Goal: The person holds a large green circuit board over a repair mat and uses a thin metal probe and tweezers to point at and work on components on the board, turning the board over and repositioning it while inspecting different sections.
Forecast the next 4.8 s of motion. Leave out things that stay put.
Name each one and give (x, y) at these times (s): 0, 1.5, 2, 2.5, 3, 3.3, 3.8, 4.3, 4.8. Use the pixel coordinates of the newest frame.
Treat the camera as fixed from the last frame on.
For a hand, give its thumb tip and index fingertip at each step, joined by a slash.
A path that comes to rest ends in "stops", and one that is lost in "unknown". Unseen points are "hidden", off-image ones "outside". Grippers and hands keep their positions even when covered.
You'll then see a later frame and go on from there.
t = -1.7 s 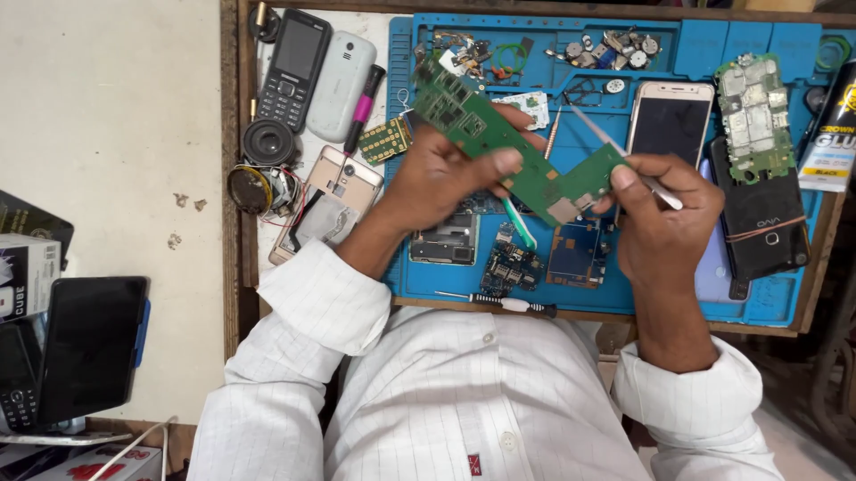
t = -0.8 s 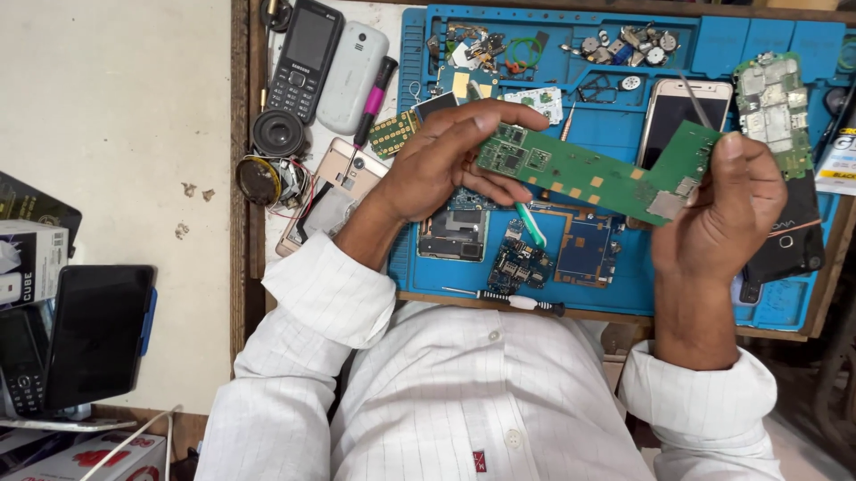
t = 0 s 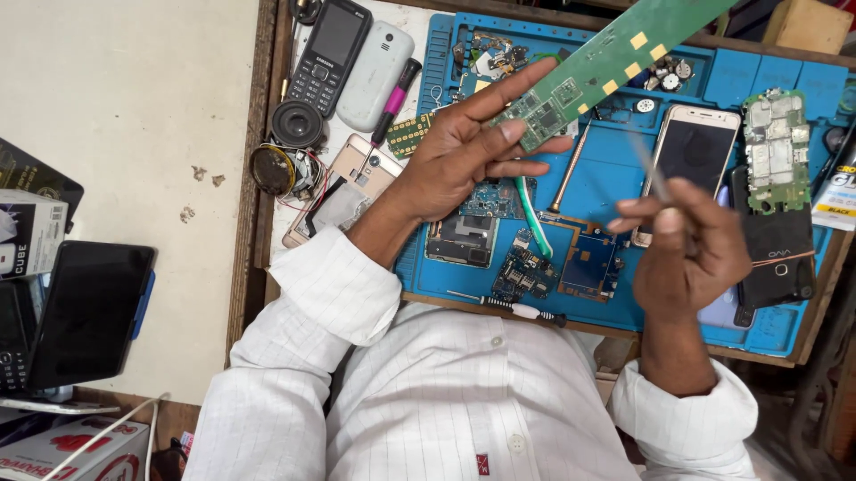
large green L-shaped circuit board: (618, 56) (664, 75) (663, 86) (661, 87) (660, 106) (681, 110) (628, 159) (625, 175) (666, 144)
metal tweezers: (658, 184) (619, 183) (617, 188) (615, 189) (611, 194) (626, 189) (624, 188) (621, 179) (611, 178)
left hand: (515, 130)/(538, 71) (570, 157)/(585, 96) (569, 165)/(584, 102) (567, 168)/(581, 104) (563, 169)/(584, 112) (577, 157)/(600, 102) (556, 145)/(569, 111) (572, 156)/(584, 114) (585, 173)/(601, 128)
right hand: (674, 214)/(678, 185) (613, 194)/(630, 181) (618, 197)/(627, 188) (614, 200)/(623, 190) (612, 205)/(620, 191) (631, 201)/(640, 189) (633, 203)/(641, 195) (628, 191)/(632, 179) (613, 193)/(618, 175)

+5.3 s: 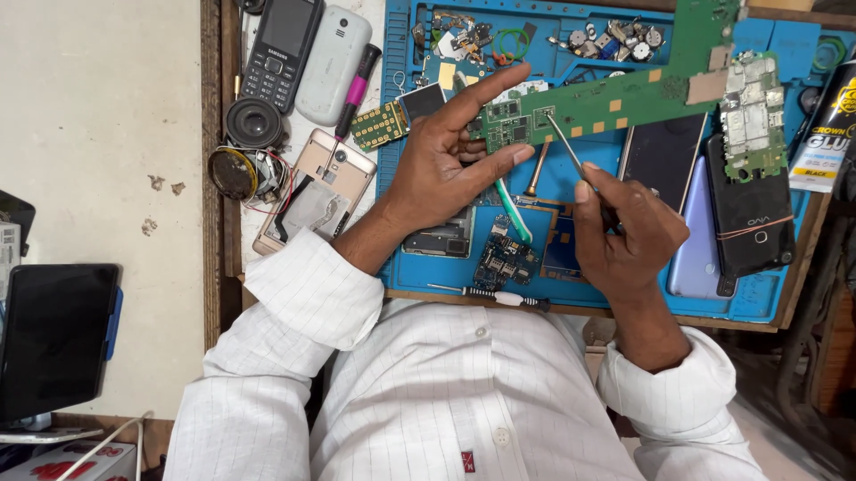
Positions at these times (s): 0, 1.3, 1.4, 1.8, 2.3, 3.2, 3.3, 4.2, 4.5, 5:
large green L-shaped circuit board: (609, 104) (598, 103) (606, 104) (634, 140) (617, 129) (610, 153) (609, 151) (601, 164) (556, 175) (540, 192)
metal tweezers: (582, 171) (719, 158) (785, 149) (760, 145) (711, 185) (723, 154) (723, 153) (705, 161) (659, 174) (645, 176)
left hand: (528, 157)/(526, 72) (522, 148)/(515, 88) (528, 146)/(521, 85) (559, 157)/(563, 99) (555, 137)/(537, 38) (547, 155)/(549, 91) (545, 156)/(546, 93) (555, 184)/(556, 114) (547, 211)/(554, 141) (551, 239)/(569, 171)
right hand: (585, 185)/(589, 168) (692, 200)/(700, 165) (739, 191)/(749, 155) (774, 160)/(750, 130) (720, 162)/(705, 143) (720, 161)/(713, 157) (721, 160)/(712, 158) (708, 161)/(698, 158) (665, 181)/(651, 182) (647, 180)/(635, 187)

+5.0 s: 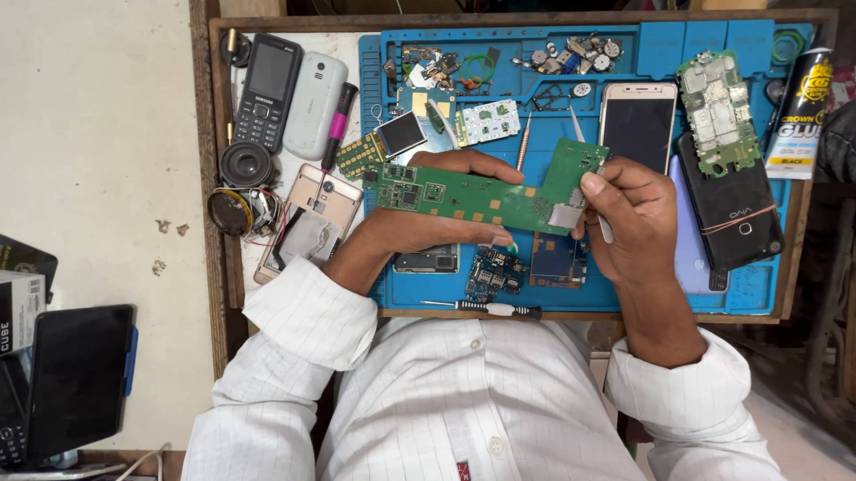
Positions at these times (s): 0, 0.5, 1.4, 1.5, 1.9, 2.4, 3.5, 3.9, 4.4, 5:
large green L-shaped circuit board: (492, 200) (488, 209) (493, 203) (487, 197) (460, 179) (454, 174) (446, 125) (468, 124) (469, 153) (496, 126)
metal tweezers: (591, 176) (589, 177) (595, 177) (588, 178) (576, 182) (580, 182) (579, 189) (571, 217) (562, 247) (579, 238)
left hand: (503, 243)/(514, 179) (502, 253)/(514, 190) (503, 240)/(516, 184) (502, 237)/(510, 177) (491, 221)/(487, 155) (485, 214)/(481, 152) (417, 134)/(418, 84) (442, 144)/(447, 93) (453, 148)/(465, 123) (419, 130)/(437, 85)
right hand: (593, 179)/(584, 187) (587, 186)/(583, 198) (591, 190)/(583, 190) (588, 188)/(577, 184) (563, 204)/(555, 195) (558, 207)/(558, 183) (555, 185)/(552, 164) (550, 183)/(540, 177) (557, 173)/(555, 174) (595, 152)/(585, 158)

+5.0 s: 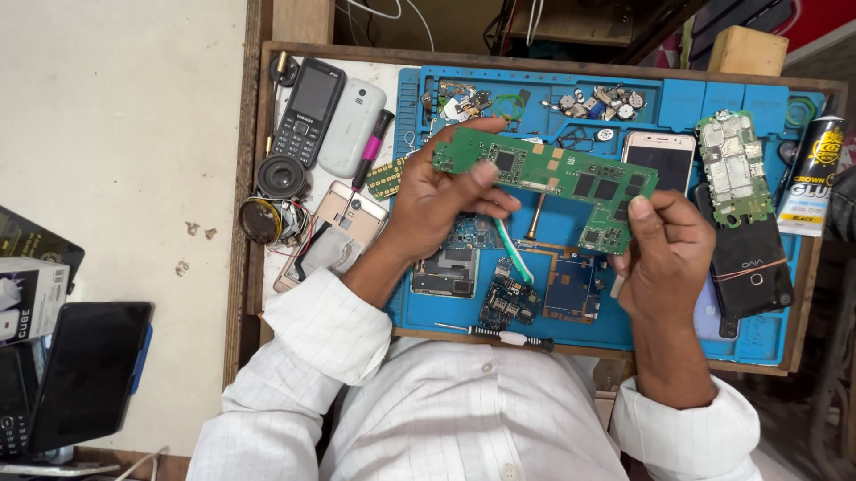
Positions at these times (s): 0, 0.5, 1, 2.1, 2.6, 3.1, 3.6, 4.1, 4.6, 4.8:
large green L-shaped circuit board: (551, 170) (559, 170) (563, 168) (531, 138) (557, 137) (560, 140) (549, 143) (544, 159) (537, 164) (532, 163)
metal tweezers: (619, 281) (622, 279) (624, 275) (629, 239) (646, 236) (647, 228) (642, 235) (637, 244) (618, 286) (609, 286)
left hand: (485, 168)/(500, 128) (448, 138)/(506, 135) (460, 148)/(498, 121) (426, 121)/(464, 102) (489, 174)/(478, 102) (486, 182)/(484, 124) (456, 167)/(469, 104) (403, 157)/(475, 124) (389, 142)/(487, 157) (378, 139)/(484, 163)
right hand: (641, 202)/(630, 206) (657, 195)/(639, 201) (663, 190)/(645, 199) (638, 200)/(621, 198) (670, 196)/(652, 192) (676, 187)/(653, 194) (667, 200)/(644, 210) (656, 213)/(637, 225) (630, 226)/(615, 238) (618, 227)/(605, 235)

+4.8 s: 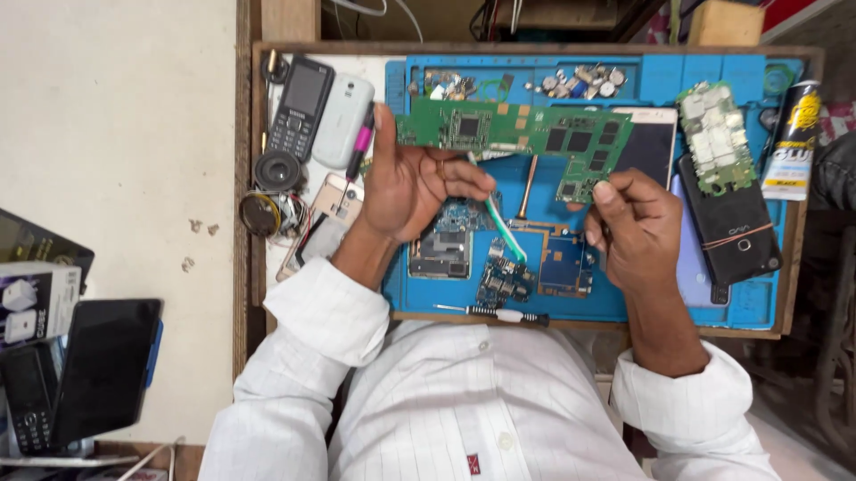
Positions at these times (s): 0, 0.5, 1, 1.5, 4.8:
large green L-shaped circuit board: (520, 128) (523, 134) (541, 124) (535, 117) (532, 143)
metal tweezers: (601, 243) (607, 233) (613, 223) (611, 223) (601, 236)
left hand: (374, 112)/(475, 131) (387, 117)/(473, 139) (398, 122)/(486, 130) (399, 115)/(450, 129) unknown
right hand: (605, 185)/(594, 195) (622, 185)/(606, 195) (639, 170)/(620, 199) (639, 170)/(619, 199) (622, 165)/(597, 169)

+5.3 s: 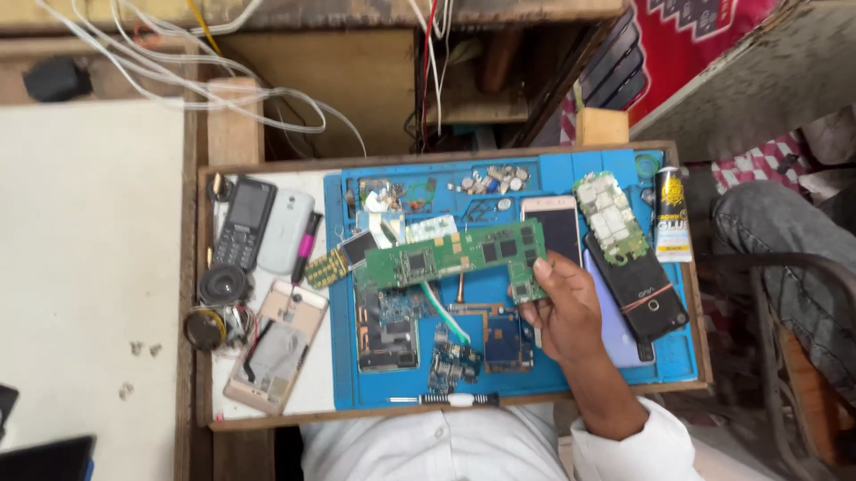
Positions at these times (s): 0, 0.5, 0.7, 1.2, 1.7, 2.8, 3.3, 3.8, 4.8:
large green L-shaped circuit board: (459, 253) (458, 253) (464, 246) (456, 254) (454, 259) (443, 252) (448, 256) (450, 253) (453, 229)
metal tweezers: (538, 327) (537, 328) (539, 332) (530, 328) (527, 330) (492, 296) (475, 303) (470, 296) (476, 295)
right hand: (543, 263)/(521, 268) (544, 265)/(523, 273) (546, 265)/(527, 275) (543, 266)/(524, 273) (544, 261)/(526, 264) (488, 306)/(486, 274) (467, 310)/(461, 288) (470, 305)/(462, 285) (473, 302)/(469, 282)

